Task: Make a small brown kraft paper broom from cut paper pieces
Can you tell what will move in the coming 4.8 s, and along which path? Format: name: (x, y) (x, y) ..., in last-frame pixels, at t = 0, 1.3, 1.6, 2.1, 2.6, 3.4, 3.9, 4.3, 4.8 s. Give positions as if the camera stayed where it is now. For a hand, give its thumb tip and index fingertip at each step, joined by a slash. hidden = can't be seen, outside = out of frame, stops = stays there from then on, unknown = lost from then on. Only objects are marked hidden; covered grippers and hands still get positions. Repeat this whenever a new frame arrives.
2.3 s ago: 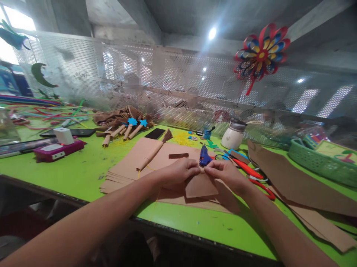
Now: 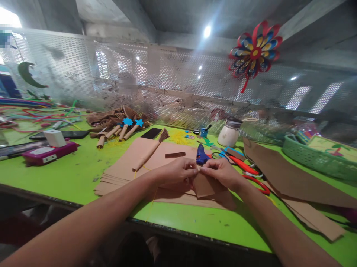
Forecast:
small brown kraft paper piece: (205, 185) (199, 181) (198, 181) (198, 179) (202, 177) (200, 189) (197, 183) (201, 189) (200, 193)
left hand: (200, 173)/(196, 178) (198, 168)/(192, 174) (197, 168)/(191, 173) (197, 166)/(192, 172) (198, 164)/(195, 170) (200, 163)/(198, 174) (194, 172)/(191, 173) (194, 176)/(194, 181) (197, 181)/(197, 182)
right hand: (200, 170)/(206, 176) (203, 167)/(210, 173) (204, 166)/(209, 173) (206, 161)/(206, 167) (211, 160)/(205, 158) (198, 177)/(201, 183) (201, 173)/(203, 176) (204, 178)/(206, 181) (201, 182)/(200, 183)

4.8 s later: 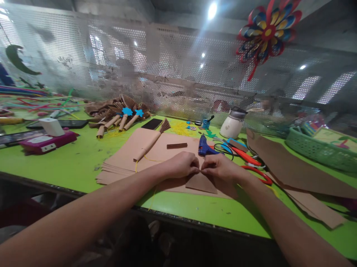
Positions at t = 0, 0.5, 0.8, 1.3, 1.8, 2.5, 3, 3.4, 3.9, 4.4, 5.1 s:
left hand: (198, 171)/(198, 172) (195, 169)/(196, 171) (194, 168)/(195, 172) (191, 170)/(190, 173) (193, 169)/(189, 173) (201, 161)/(190, 171) (205, 165)/(199, 172) (207, 167)/(198, 175) (205, 170)/(193, 175) (207, 167)/(200, 176) (199, 164)/(193, 173)
right hand: (202, 172)/(201, 173) (202, 170)/(202, 173) (205, 171)/(204, 174) (214, 173)/(212, 176) (213, 173)/(218, 179) (211, 171)/(212, 176) (208, 168)/(204, 158) (208, 165)/(209, 170) (207, 166)/(209, 171) (206, 165)/(209, 173) (204, 161)/(209, 169)

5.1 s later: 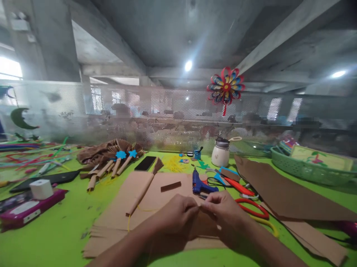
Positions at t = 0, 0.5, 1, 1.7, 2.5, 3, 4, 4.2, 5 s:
left hand: (196, 210)/(192, 221) (188, 217)/(185, 223) (191, 219)/(188, 226) (192, 217)/(191, 223) (198, 215)/(189, 222) (196, 215)/(192, 223) (197, 211)/(194, 219) (196, 208)/(190, 216) (204, 218)/(208, 226)
right hand: (201, 205)/(208, 213) (198, 214)/(202, 222) (195, 217)/(196, 221) (199, 209)/(204, 220) (204, 209)/(214, 216) (202, 212)/(209, 219) (201, 210)/(207, 218) (204, 209)/(206, 215) (209, 216)/(209, 217)

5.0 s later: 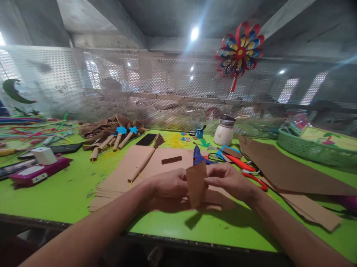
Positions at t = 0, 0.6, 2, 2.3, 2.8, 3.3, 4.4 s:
small brown kraft paper piece: (197, 185) (196, 198) (195, 196) (193, 196) (193, 190) (194, 189) (198, 190)
left hand: (201, 185)/(205, 193) (192, 186)/(193, 189) (178, 188)/(181, 189) (178, 188)/(181, 189) (194, 175)/(184, 186) (198, 181)/(188, 188) (194, 182)/(192, 185)
right hand: (207, 184)/(206, 185) (197, 187)/(197, 191) (211, 190)/(207, 193) (206, 193)/(207, 196) (204, 188)/(204, 192) (204, 179)/(198, 173) (198, 179)/(202, 185)

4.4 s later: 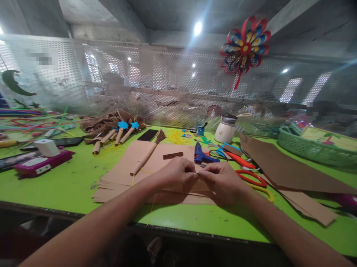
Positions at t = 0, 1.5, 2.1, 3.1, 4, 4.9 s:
small brown kraft paper piece: (199, 185) (200, 178) (201, 172) (200, 190) (195, 189) (194, 187)
left hand: (195, 176)/(192, 179) (191, 173)/(187, 176) (191, 168)/(187, 172) (197, 177)/(196, 182) (191, 180)/(191, 182) (182, 183)/(184, 183)
right hand: (199, 173)/(202, 180) (206, 169)/(210, 174) (213, 159)/(213, 165) (202, 180)/(202, 185) (200, 181)/(200, 185) (206, 184)/(208, 187)

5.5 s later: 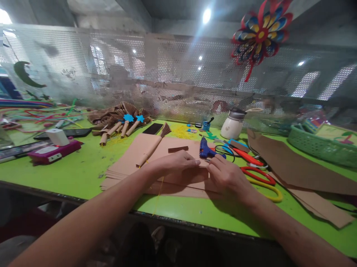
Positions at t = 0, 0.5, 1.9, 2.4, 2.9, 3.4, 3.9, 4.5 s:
small brown kraft paper piece: (199, 175) (199, 177) (206, 179) (206, 179) (208, 174) (206, 174) (205, 176) (210, 174)
left hand: (202, 164)/(189, 173) (200, 170)/(197, 174) (200, 171)/(196, 178) (200, 172)/(198, 179) (196, 168)/(194, 172) (198, 168)/(195, 174) (202, 169)/(197, 174) (206, 170)/(201, 175)
right hand: (211, 172)/(212, 177) (211, 169)/(206, 164) (208, 170)/(211, 178) (209, 171)/(211, 178) (211, 166)/(218, 176) (212, 167)/(217, 174) (207, 169)/(216, 177) (218, 169)/(209, 160)

